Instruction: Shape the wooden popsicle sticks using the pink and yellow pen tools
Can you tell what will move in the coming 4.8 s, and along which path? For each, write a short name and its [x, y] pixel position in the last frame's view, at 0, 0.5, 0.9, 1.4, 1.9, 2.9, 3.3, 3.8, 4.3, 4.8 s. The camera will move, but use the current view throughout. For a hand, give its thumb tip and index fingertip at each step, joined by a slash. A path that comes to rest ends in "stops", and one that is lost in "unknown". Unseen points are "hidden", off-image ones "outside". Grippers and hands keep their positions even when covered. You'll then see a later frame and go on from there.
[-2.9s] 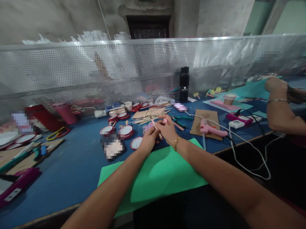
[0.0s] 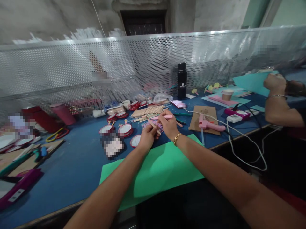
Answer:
pink pen: [164, 118] [163, 118] [162, 118] [164, 117] [164, 118] [164, 117] [162, 118] [164, 117] [168, 106] [170, 121]
right hand: [160, 117]/[160, 119] [159, 118]/[159, 120] [159, 118]/[159, 120] [160, 116]/[160, 119] [159, 116]/[160, 119] [159, 117]/[160, 119] [159, 117]/[160, 120] [160, 117]/[160, 119] [168, 104]/[164, 104] [173, 119]/[169, 120]

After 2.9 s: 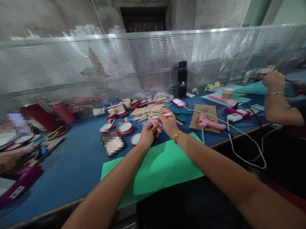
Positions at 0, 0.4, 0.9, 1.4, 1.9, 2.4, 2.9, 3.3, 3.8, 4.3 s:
pink pen: [164, 115] [163, 116] [164, 115] [169, 104] [171, 119] [169, 119] [167, 119] [164, 118] stops
right hand: [159, 115]/[160, 117] [159, 115]/[160, 118] [160, 115]/[160, 118] [168, 103]/[164, 102] [173, 117]/[169, 118] [172, 121]/[169, 115] [172, 123]/[174, 123] [170, 122]/[173, 122] [166, 113]/[163, 113] [166, 113]/[163, 114]

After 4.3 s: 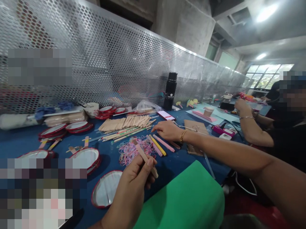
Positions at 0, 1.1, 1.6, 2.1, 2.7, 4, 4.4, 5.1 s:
wooden popsicle stick: [145, 157] [138, 151] [152, 161] [149, 162] [155, 162] [138, 157] stops
yellow pen: [158, 145] [168, 148] [181, 155] [216, 131] [184, 160] [163, 154] [166, 155] [164, 159]
translucent pen cap: hidden [152, 146] [161, 164] [155, 160] hidden [157, 171] stops
left hand: [156, 158]/[157, 166] [149, 154]/[148, 154] [164, 165]/[161, 173] [156, 164]/[158, 179] [162, 167]/[169, 179] [151, 155]/[156, 167] [154, 155]/[157, 169] [155, 158]/[155, 173]
right hand: [158, 131]/[153, 132] [171, 150]/[172, 151] [177, 158]/[177, 159] [199, 128]/[192, 131] [167, 170]/[167, 159] [152, 156]/[146, 152] [153, 155]/[152, 155] [154, 155]/[156, 161]

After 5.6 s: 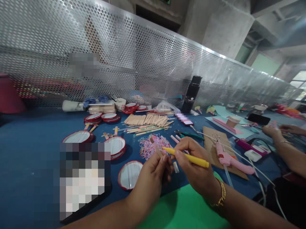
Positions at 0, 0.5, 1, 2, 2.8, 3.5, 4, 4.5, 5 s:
wooden popsicle stick: [160, 153] [161, 151] [160, 151] [161, 152] [161, 152] [168, 161] [169, 161] [173, 162] [171, 161]
yellow pen: [186, 157] [181, 159] [184, 157] [183, 158] [184, 157] [195, 155] [196, 160] [190, 156] [187, 156]
left hand: [173, 152]/[173, 166] [179, 157]/[176, 165] [174, 154]/[172, 167] [175, 154]/[173, 169] [175, 155]/[173, 169] [178, 158]/[175, 167] [179, 158]/[176, 167] [183, 162]/[176, 170] [182, 161]/[176, 169]
right hand: [178, 150]/[178, 157] [172, 155]/[172, 160] [174, 153]/[171, 151] [175, 152]/[177, 161] [177, 152]/[178, 159] [184, 150]/[182, 153] [188, 152]/[192, 159] [182, 151]/[186, 158] [181, 151]/[185, 159]

